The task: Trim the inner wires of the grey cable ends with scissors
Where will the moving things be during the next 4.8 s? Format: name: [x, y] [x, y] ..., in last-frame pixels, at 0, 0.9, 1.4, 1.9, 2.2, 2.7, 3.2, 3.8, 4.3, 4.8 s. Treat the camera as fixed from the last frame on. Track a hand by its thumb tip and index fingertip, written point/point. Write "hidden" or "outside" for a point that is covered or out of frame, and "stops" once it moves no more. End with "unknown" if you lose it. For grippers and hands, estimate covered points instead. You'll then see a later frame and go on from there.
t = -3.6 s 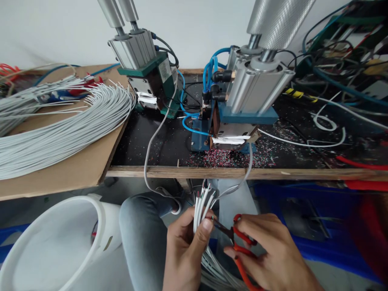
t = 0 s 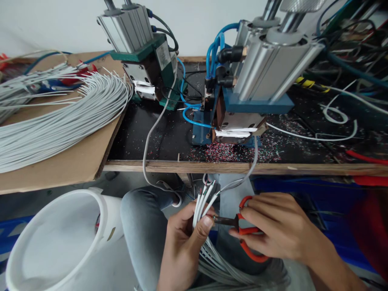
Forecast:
red-handled scissors: [244, 226] [241, 224] [246, 226] [259, 224] [268, 223] [230, 243] [230, 242] [230, 240] [229, 232] [232, 232]
bunch of grey cables with stripped ends: [202, 235] [202, 233] [205, 239] [191, 241] [191, 242] [193, 241] [193, 241] [192, 243] [193, 240] [193, 240]
left hand: [213, 213]/[216, 222] [211, 210]/[213, 215] [214, 215]/[220, 219] [194, 210]/[195, 215] [199, 214]/[200, 219] [202, 216]/[203, 218] [202, 216]/[203, 218] [205, 217]/[204, 218] [204, 215]/[205, 214] [205, 216]/[207, 218]

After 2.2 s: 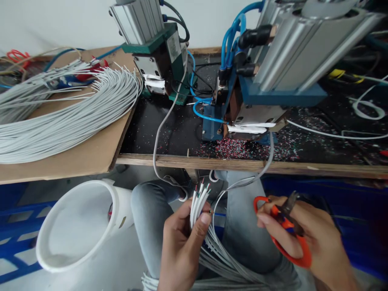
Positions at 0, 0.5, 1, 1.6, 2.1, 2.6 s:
red-handled scissors: [284, 225] [241, 241] [241, 240] [241, 238] [240, 230] [244, 230]
right hand: [260, 215]/[268, 224] [228, 243]/[252, 248] [228, 241]/[251, 248] [228, 238]/[246, 243] [231, 229]/[246, 235] [241, 233]/[251, 235]

